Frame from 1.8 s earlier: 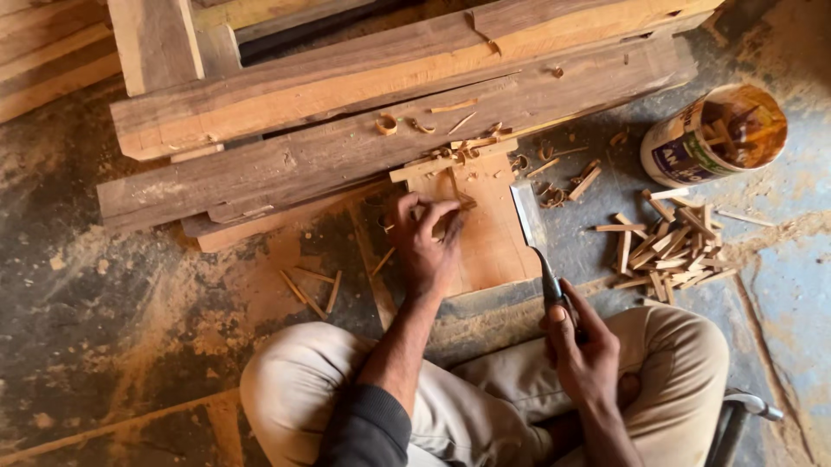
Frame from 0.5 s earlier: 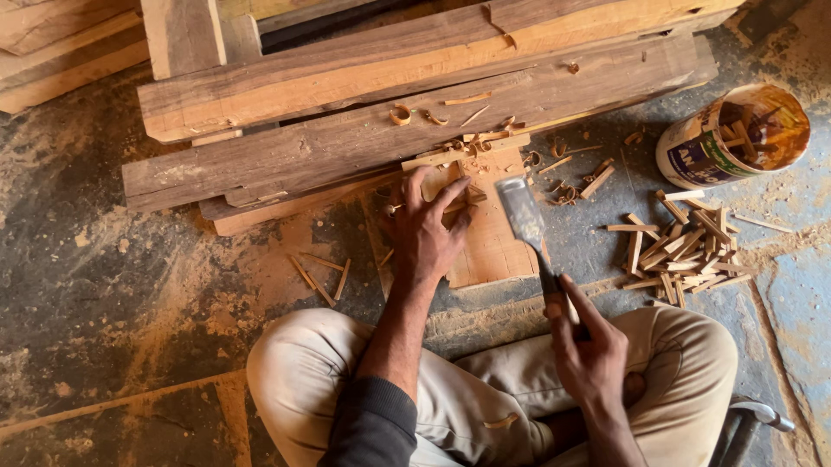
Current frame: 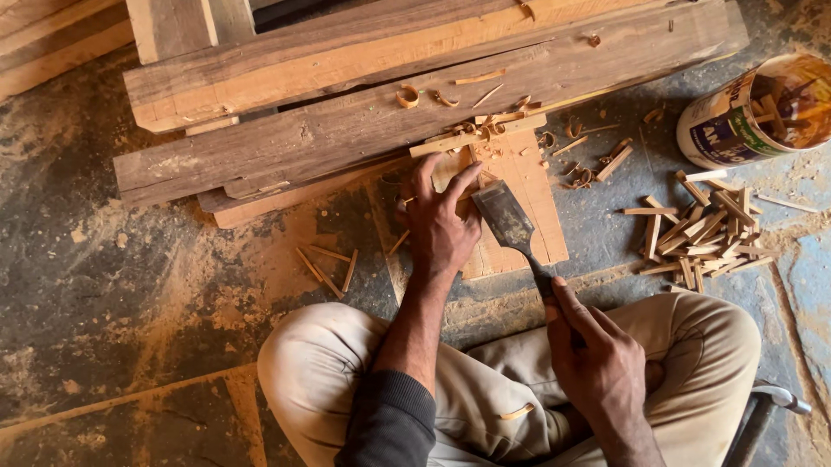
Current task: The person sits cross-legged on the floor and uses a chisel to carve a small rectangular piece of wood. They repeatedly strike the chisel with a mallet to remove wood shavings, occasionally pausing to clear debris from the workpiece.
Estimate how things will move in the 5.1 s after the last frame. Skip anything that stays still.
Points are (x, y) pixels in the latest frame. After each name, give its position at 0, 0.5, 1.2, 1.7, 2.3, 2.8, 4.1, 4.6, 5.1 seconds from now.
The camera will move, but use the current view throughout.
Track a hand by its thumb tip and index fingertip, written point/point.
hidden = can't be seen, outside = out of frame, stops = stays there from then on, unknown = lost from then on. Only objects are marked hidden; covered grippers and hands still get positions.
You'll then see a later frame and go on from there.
wide chisel with wooden handle: (535, 266) (531, 279) (530, 298) (535, 256) (590, 266) (582, 274) (513, 254) (577, 240) (575, 239)
small wooden peg: (473, 163) (479, 179) (497, 213) (498, 210) (499, 205) (492, 192) (487, 189) (480, 184) (477, 182)
left hand: (474, 221)/(474, 172) (483, 210)/(489, 195) (492, 248)/(505, 240) (507, 236)/(494, 220) (510, 231)/(494, 235) (504, 229)/(491, 199) (483, 230)/(492, 212) (490, 214)/(480, 204) (485, 207)/(471, 213)
right hand: (550, 312)/(558, 275) (540, 328)/(548, 286) (529, 339)/(545, 303) (554, 298)/(555, 269) (603, 311)/(608, 282) (588, 337)/(611, 294) (517, 300)/(528, 264) (588, 291)/(589, 261) (585, 288)/(593, 260)

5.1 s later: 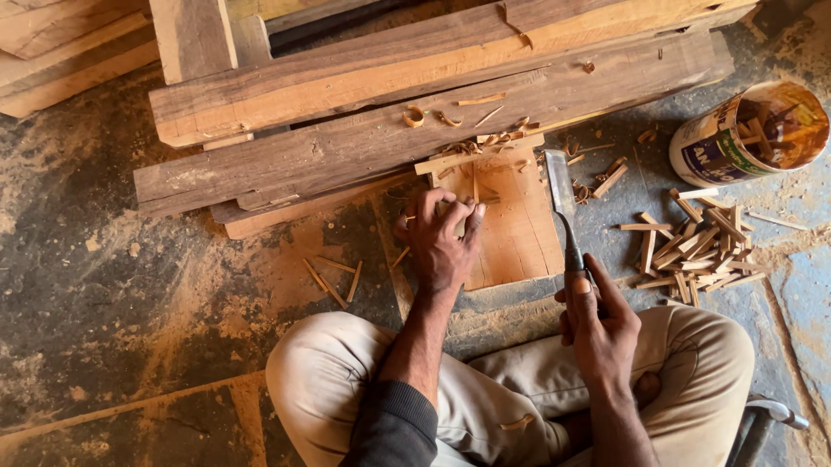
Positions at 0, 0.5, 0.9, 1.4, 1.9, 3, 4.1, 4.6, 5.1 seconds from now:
wide chisel with wooden handle: (570, 237) (555, 256) (531, 274) (521, 268) (503, 252) (601, 222) (532, 217) (521, 213) (518, 215)
small wooden peg: (475, 184) (474, 176) (472, 173) (472, 173) (471, 169) hidden hidden (352, 260) (352, 260)
left hand: (484, 208)/(470, 214) (484, 199)/(469, 180) (473, 216)/(473, 176) (467, 225)/(477, 176) (464, 220)/(478, 184) (464, 180)/(455, 167) (426, 195)/(420, 182) (681, 184)/(702, 167) (710, 211)/(705, 206)
right hand: (580, 283)/(588, 257) (572, 306)/(585, 275) (550, 329)/(559, 292) (535, 313)/(541, 282) (508, 296)/(518, 264) (614, 268)/(577, 256) (521, 263)/(525, 248) (505, 261)/(518, 242) (507, 261)/(507, 229)

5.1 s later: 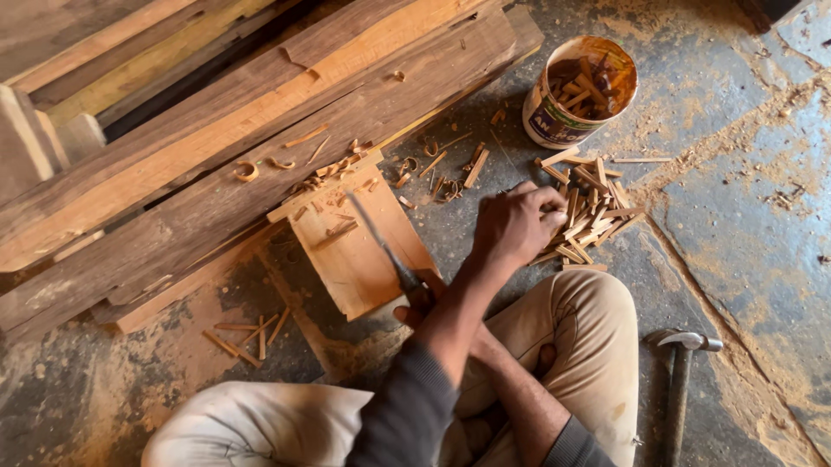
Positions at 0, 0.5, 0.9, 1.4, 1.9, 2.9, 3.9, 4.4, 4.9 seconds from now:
wide chisel with wooden handle: (396, 263) (406, 254) (410, 261) (410, 263) (410, 266) (402, 305) (384, 320) (364, 285) (429, 273)
small wooden peg: hidden (324, 236) (322, 217) (331, 217) (331, 220) (336, 224) (339, 235) stops
left hand: (564, 213)/(560, 208) (331, 251)/(316, 244) (339, 239)/(327, 246) (351, 249)/(337, 235) (356, 251)/(343, 237) (352, 271)/(340, 235) (356, 266)/(348, 251) (353, 264)/(348, 259) (359, 263)/(342, 259)
right hand: (393, 314)/(391, 278) (403, 303)/(407, 287) (406, 307)/(407, 287) (408, 312)/(409, 291) (408, 315)/(409, 294) (424, 363)/(428, 305) (400, 371)/(402, 325) (376, 334)/(382, 291) (449, 318)/(457, 284)

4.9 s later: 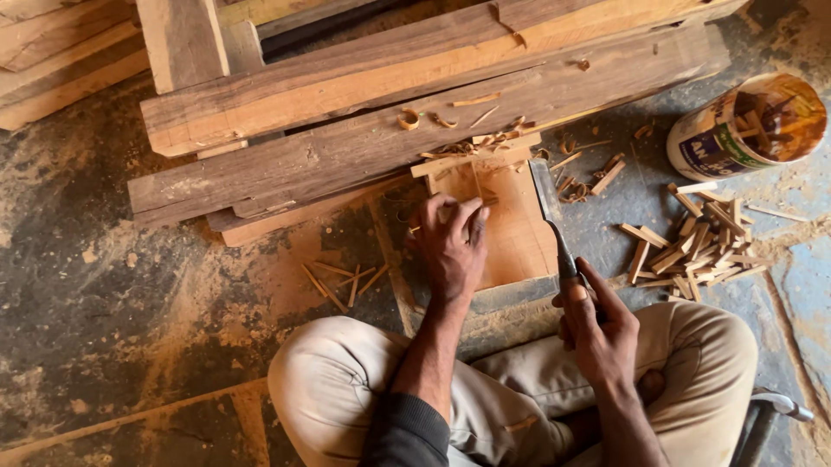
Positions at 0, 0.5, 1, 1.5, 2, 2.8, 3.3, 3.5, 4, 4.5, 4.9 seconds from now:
wide chisel with wooden handle: (560, 240) (558, 243) (564, 245) (534, 274) (524, 273) (512, 271) (505, 231) (539, 237) (593, 267) (545, 277) (532, 277)
left hand: (487, 212)/(473, 204) (486, 211)/(473, 214) (487, 209)/(482, 184) (483, 229)/(479, 187) (468, 229)/(487, 198) (479, 225)/(484, 208) (484, 213)/(470, 185) (488, 212)/(464, 191) (484, 220)/(485, 202) (486, 215)/(479, 187) (482, 219)/(480, 195)
right hand: (576, 287)/(582, 259) (572, 287)/(581, 261) (579, 296)/(591, 265) (553, 321)/(556, 288) (534, 319)/(540, 283) (515, 315)/(527, 280) (510, 272)/(519, 241) (557, 264)/(536, 255) (594, 315)/(618, 287) (557, 329)/(571, 294) (545, 325)/(551, 290)

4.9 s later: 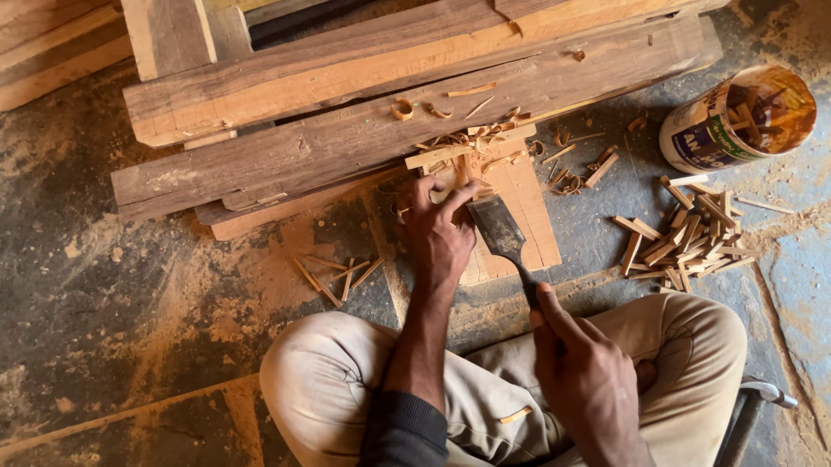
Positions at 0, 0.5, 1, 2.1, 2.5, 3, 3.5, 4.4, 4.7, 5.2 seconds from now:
wide chisel with wooden handle: (523, 274) (505, 275) (503, 269) (503, 249) (502, 222) (555, 238) (559, 240) (529, 267) (516, 265) (498, 227)
left hand: (472, 215)/(470, 191) (484, 203)/(475, 204) (485, 201)/(478, 204) (471, 215)/(468, 194) (474, 204)/(465, 190) (477, 203)/(462, 209) (480, 201)/(468, 206) (479, 217)/(476, 184) (476, 213)/(479, 191) (482, 208)/(480, 190)
right hand: (537, 322)/(542, 286) (504, 322)/(521, 287) (501, 312)/(520, 273) (499, 291)/(516, 242) (506, 262)/(511, 227) (567, 281)/(574, 254) (572, 287)/(580, 257) (546, 317)/(545, 275) (520, 311)/(529, 269) (500, 268)/(511, 223)

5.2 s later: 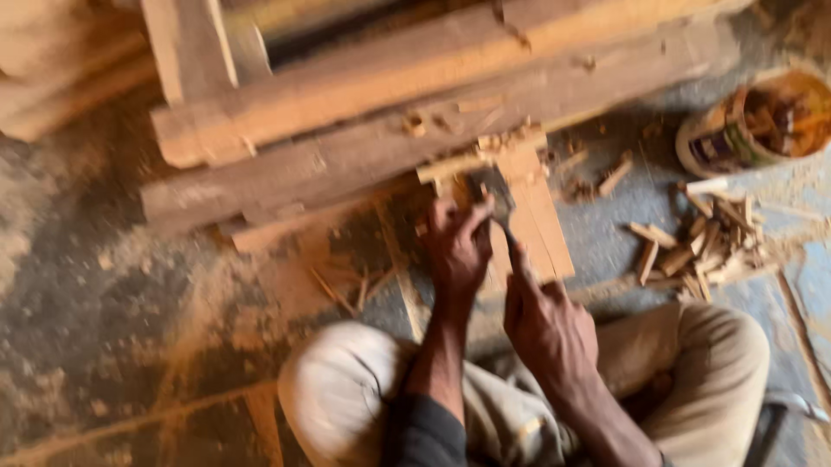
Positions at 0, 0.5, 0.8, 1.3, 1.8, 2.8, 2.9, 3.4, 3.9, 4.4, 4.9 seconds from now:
wide chisel with wooden handle: (509, 239) (513, 247) (504, 237) (571, 258) (560, 276) (518, 273) (514, 255) (561, 235) (533, 241) (522, 243) (517, 244)
small wooden peg: (481, 188) (483, 191) (480, 190) (481, 185) (477, 178) (481, 182) (483, 185) (444, 210) (402, 236) (367, 219) (367, 219)
left hand: (492, 219)/(490, 201) (482, 223)/(487, 199) (486, 218)/(486, 194) (494, 213)/(482, 218) (495, 215)/(480, 191) (472, 234)/(489, 197) (485, 230)/(490, 197) (487, 212)/(471, 197) (391, 251)/(388, 225) (645, 259)/(651, 257) (665, 246)/(678, 217)
right hand: (511, 280)/(521, 235) (513, 291)/(518, 251) (500, 278)/(516, 234) (580, 306)/(592, 274) (577, 329)/(592, 290) (520, 316)/(533, 277) (520, 299)/(530, 264) (590, 274)/(574, 252) (545, 294)/(542, 255) (536, 278)/(536, 243) (517, 304)/(523, 255)

